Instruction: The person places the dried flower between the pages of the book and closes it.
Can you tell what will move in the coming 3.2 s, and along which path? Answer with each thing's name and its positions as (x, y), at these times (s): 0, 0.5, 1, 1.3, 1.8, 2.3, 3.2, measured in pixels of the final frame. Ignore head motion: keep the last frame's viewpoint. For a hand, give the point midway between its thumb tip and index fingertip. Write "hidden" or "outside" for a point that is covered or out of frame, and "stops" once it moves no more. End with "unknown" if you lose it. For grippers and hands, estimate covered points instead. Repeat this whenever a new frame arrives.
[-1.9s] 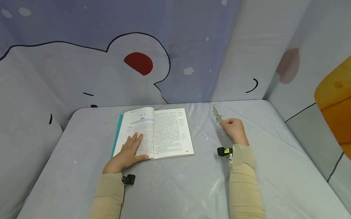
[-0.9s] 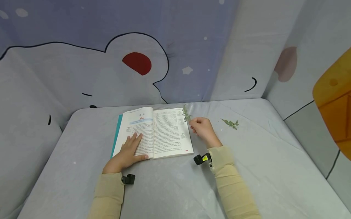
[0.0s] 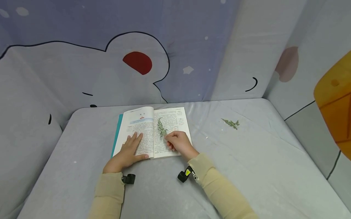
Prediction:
right hand: (163, 138) (162, 140) (160, 141) (160, 141) (171, 135) (182, 142) (181, 146)

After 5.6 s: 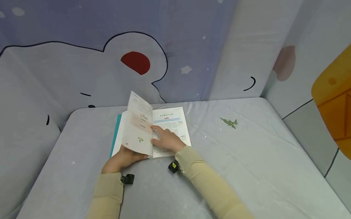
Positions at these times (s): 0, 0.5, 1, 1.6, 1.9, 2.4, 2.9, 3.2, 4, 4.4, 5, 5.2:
dried green sprig: (230, 123) (230, 123) (230, 123) (230, 123) (230, 123) (230, 123) (230, 123) (230, 123) (229, 123) (230, 121) (221, 114) (216, 111)
right hand: (149, 132) (147, 135) (147, 135) (156, 132) (174, 129) (215, 116) (235, 121) (237, 125) (232, 128) (233, 126) (225, 118) (220, 116)

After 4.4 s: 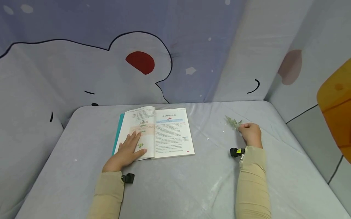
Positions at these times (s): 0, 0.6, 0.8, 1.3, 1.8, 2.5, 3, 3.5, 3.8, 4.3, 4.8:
dried green sprig: (234, 123) (225, 116) (220, 113) (203, 112) (181, 121) (167, 134) (162, 139) stops
right hand: (236, 128) (229, 120) (224, 118) (206, 118) (185, 127) (172, 138) (167, 142) (165, 145) (167, 144) (167, 140) (152, 151)

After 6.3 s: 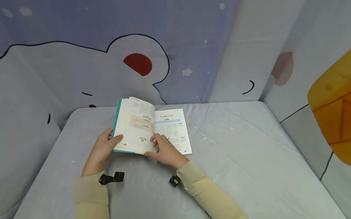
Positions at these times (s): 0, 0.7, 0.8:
book with teal cover: (152, 128) (160, 128) (161, 128)
left hand: (120, 130) (138, 123) (143, 125)
right hand: (147, 146) (149, 131) (150, 129)

